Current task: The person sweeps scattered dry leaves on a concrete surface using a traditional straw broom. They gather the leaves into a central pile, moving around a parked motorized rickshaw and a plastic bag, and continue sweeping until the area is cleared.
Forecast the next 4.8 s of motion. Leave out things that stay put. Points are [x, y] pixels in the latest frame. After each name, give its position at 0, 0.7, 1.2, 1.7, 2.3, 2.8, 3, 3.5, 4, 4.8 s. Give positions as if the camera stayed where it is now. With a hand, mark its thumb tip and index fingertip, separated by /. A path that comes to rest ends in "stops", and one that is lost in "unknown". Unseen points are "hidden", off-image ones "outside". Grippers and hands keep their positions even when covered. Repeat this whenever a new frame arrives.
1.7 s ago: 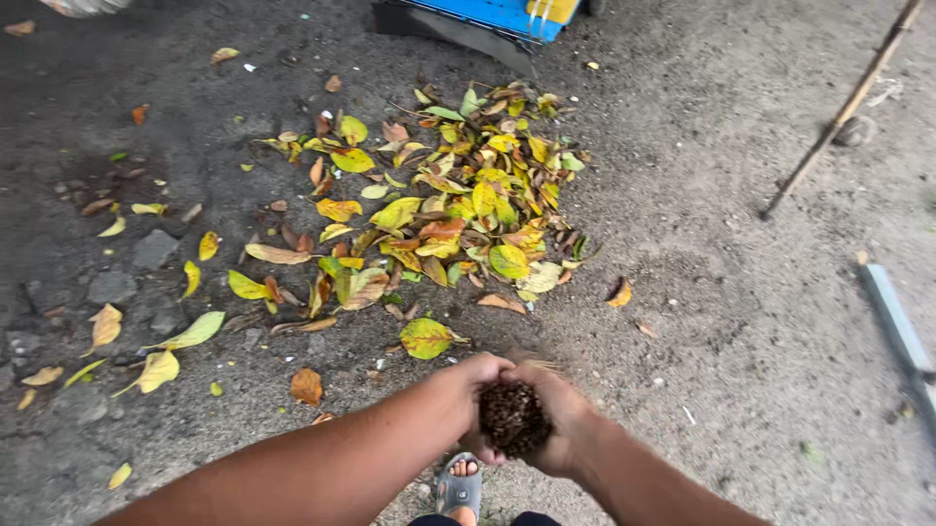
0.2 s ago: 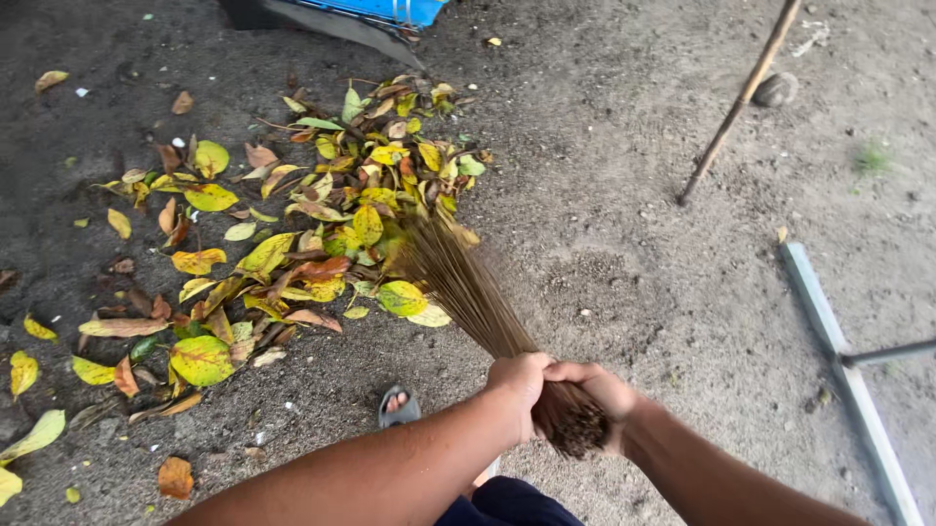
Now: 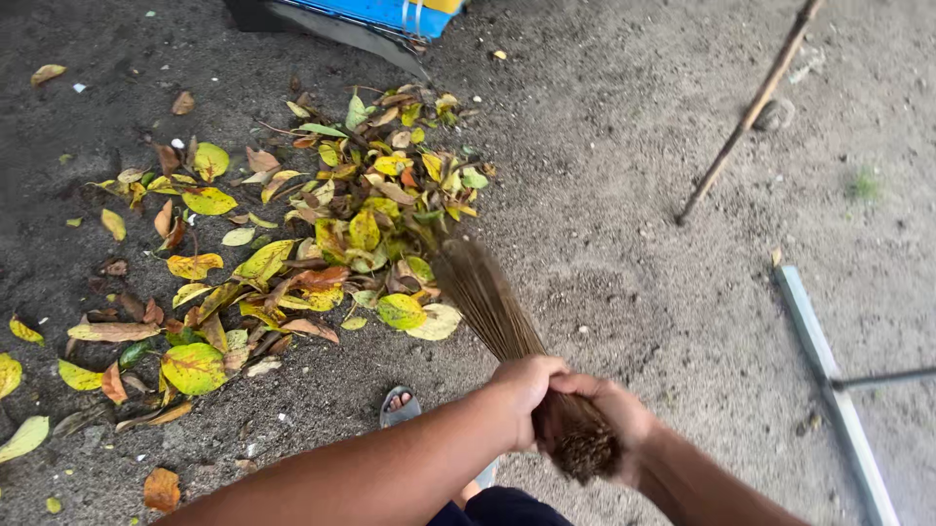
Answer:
straw broom: [509, 339] [425, 302] [439, 227] [495, 225] [532, 195] [412, 121] [470, 116] [346, 102] [528, 58] outside
pile of dry yellow and brown leaves: [314, 241] [253, 190] [326, 176] [334, 146] [334, 146] [272, 82] [249, 78] [238, 89] [268, 173] [268, 173]
left hand: [563, 365]/[564, 379] [507, 305]/[516, 327] [467, 225]/[465, 248] [480, 227]/[500, 235] [536, 175]/[547, 193] [499, 118]/[444, 169] [504, 113]/[516, 135] [426, 90]/[426, 114] [516, 49]/[530, 65] outside
right hand: [556, 378]/[537, 404] [494, 320]/[477, 347] [476, 232]/[470, 254] [479, 224]/[471, 246] [528, 170]/[509, 186] [503, 135]/[492, 157] [503, 122]/[495, 146] [433, 104]/[424, 127] [511, 44]/[508, 64] outside

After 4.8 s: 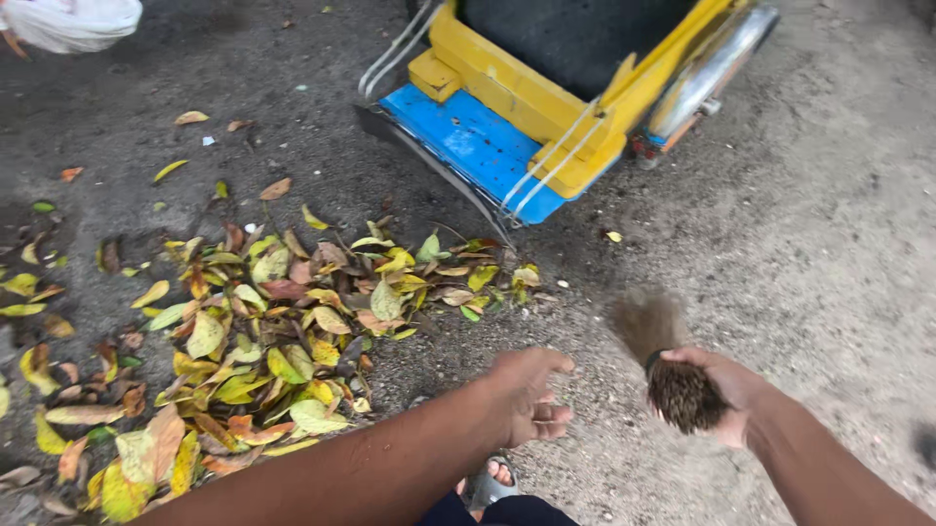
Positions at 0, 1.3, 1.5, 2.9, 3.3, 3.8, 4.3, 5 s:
straw broom: [665, 365] [536, 285] [660, 256] [734, 242] [771, 244] [448, 237] [407, 268] [396, 296]
pile of dry yellow and brown leaves: [271, 329] [283, 322] [322, 306] [322, 306] [322, 306] [269, 323] [205, 332] [133, 312]
left hand: [566, 366]/[556, 369] [511, 277]/[508, 291] [577, 263]/[569, 280] [653, 257]/[635, 272] [637, 258]/[625, 273] [479, 289]/[481, 297] [385, 235]/[404, 249] [389, 270]/[407, 288]
right hand: [664, 358]/[659, 367] [544, 285]/[542, 309] [713, 242]/[690, 272] [845, 268]/[795, 248] [787, 255]/[791, 263] [502, 245]/[509, 256] [387, 239]/[376, 252] [377, 267]/[366, 280]

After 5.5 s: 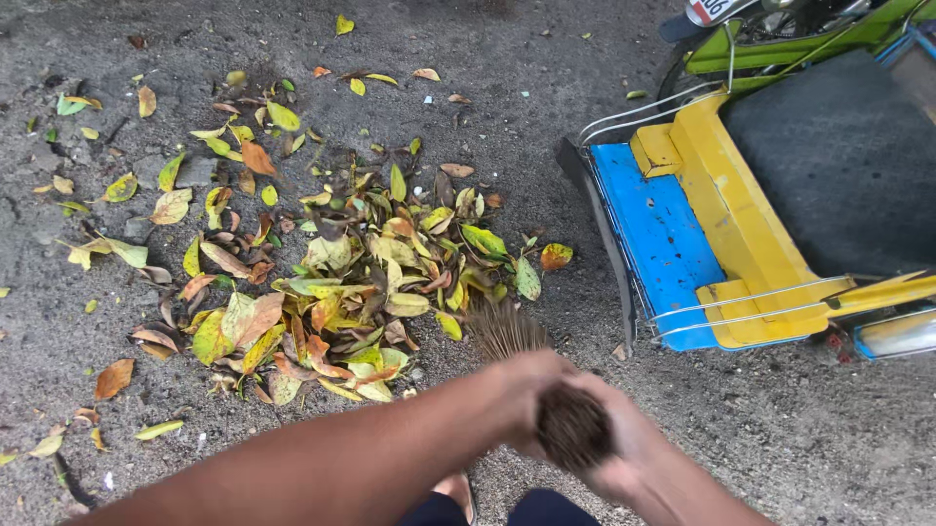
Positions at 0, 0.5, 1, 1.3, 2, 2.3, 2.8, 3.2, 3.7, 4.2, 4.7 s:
straw broom: [548, 387] [526, 276] [569, 203] [668, 213] [616, 150] [542, 83] [493, 37] [549, 29] outside [516, 66] [530, 50]
pile of dry yellow and brown leaves: [344, 285] [350, 264] [369, 236] [363, 203] [363, 203] [368, 138] [348, 58] [401, 8] [431, 31] [422, 66] [430, 22]
left hand: [572, 377]/[579, 405] [587, 317]/[585, 333] [645, 232]/[612, 252] [694, 213]/[708, 224] [637, 153]/[645, 167] [588, 108]/[551, 134] [497, 26]/[501, 45] [548, 22]/[553, 27] outside/[532, 2] [515, 56]/[524, 53] [531, 19]/[544, 16]
right hand: [570, 381]/[550, 378] [597, 325]/[565, 329] [646, 243]/[620, 259] [690, 210]/[670, 216] [630, 152]/[613, 163] [593, 101]/[574, 113] [500, 15]/[482, 30] [543, 4]/[530, 18] [548, 1]/[538, 23] [525, 51]/[532, 71] [542, 15]/[552, 39]

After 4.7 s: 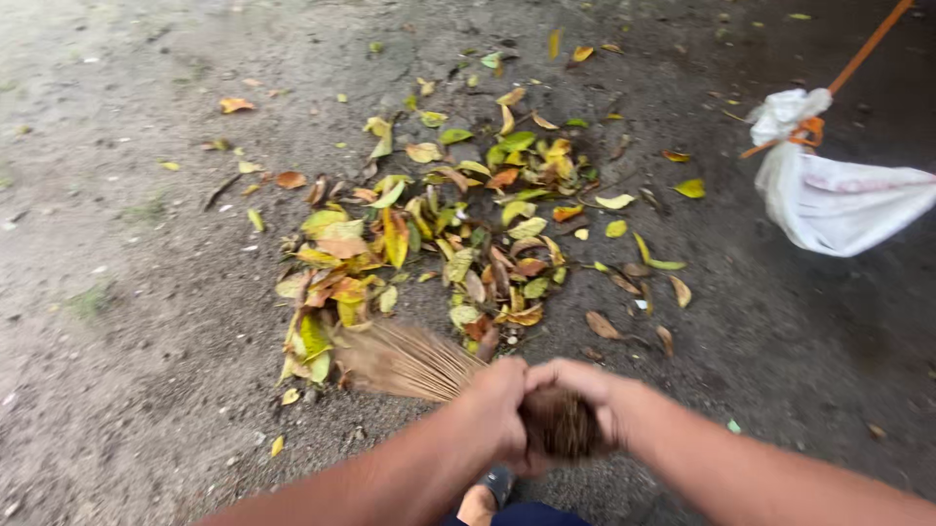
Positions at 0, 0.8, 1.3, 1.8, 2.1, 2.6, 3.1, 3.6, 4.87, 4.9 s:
straw broom: [461, 380] [319, 438] [313, 299] [250, 367] [276, 232] [335, 219] [261, 174] [263, 103] [122, 174] [125, 181]
pile of dry yellow and brown leaves: [446, 241] [404, 224] [347, 205] [315, 196] [336, 174] [374, 118] [345, 68] [335, 68] [294, 37] [294, 37]
left hand: [528, 368]/[549, 387] [364, 402]/[390, 420] [321, 373]/[344, 377] [273, 338]/[285, 354] [275, 286]/[292, 293] [372, 229]/[369, 239] [295, 192]/[305, 196] [268, 140]/[277, 147] [178, 173]/[192, 171] [177, 179]/[189, 177]
right hand: [521, 381]/[504, 410] [350, 423]/[337, 456] [294, 393]/[299, 386] [257, 345]/[242, 366] [255, 301]/[257, 308] [340, 218]/[322, 228] [272, 187]/[254, 205] [241, 138]/[239, 146] [151, 162]/[139, 176] [148, 169]/[141, 186]

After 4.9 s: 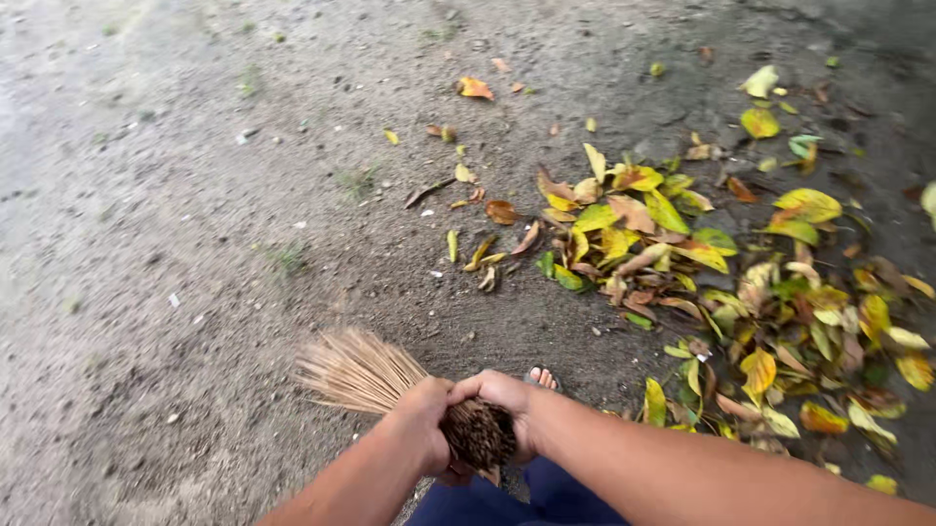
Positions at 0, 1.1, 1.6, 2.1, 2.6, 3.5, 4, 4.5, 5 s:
straw broom: [412, 390] [689, 269] [426, 173] [528, 111] [420, 95] [362, 6] outside outside outside
pile of dry yellow and brown leaves: [724, 285] [820, 236] [709, 159] [670, 119] [719, 220] [719, 220] [719, 220] outside [773, 290]
left hand: [463, 392]/[479, 403] [677, 296]/[686, 304] [462, 193]/[473, 209] [499, 136]/[506, 148] [444, 88]/[452, 99] [384, 20]/[385, 30] outside outside outside
right hand: [447, 399]/[433, 426] [666, 280]/[646, 283] [446, 187]/[421, 200] [483, 138]/[474, 143] [427, 71]/[409, 83] outside/[350, 2] outside outside outside

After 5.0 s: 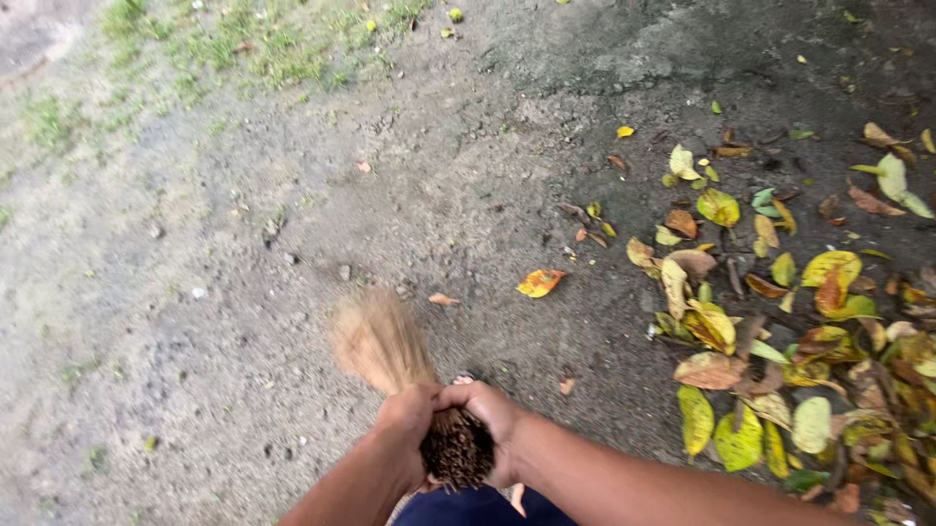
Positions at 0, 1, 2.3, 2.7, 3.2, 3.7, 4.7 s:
straw broom: [418, 387] [500, 279] [685, 51] [641, 45] outside outside outside
pile of dry yellow and brown leaves: [797, 343] [797, 343] [797, 343] [797, 343] [797, 343] [797, 343] outside
left hand: [441, 391]/[453, 402] [545, 291]/[540, 303] [693, 67]/[697, 81] [673, 53]/[668, 53] outside outside outside
right hand: [432, 398]/[412, 423] [523, 264]/[499, 275] [687, 68]/[665, 76] [666, 29]/[649, 39] outside outside outside

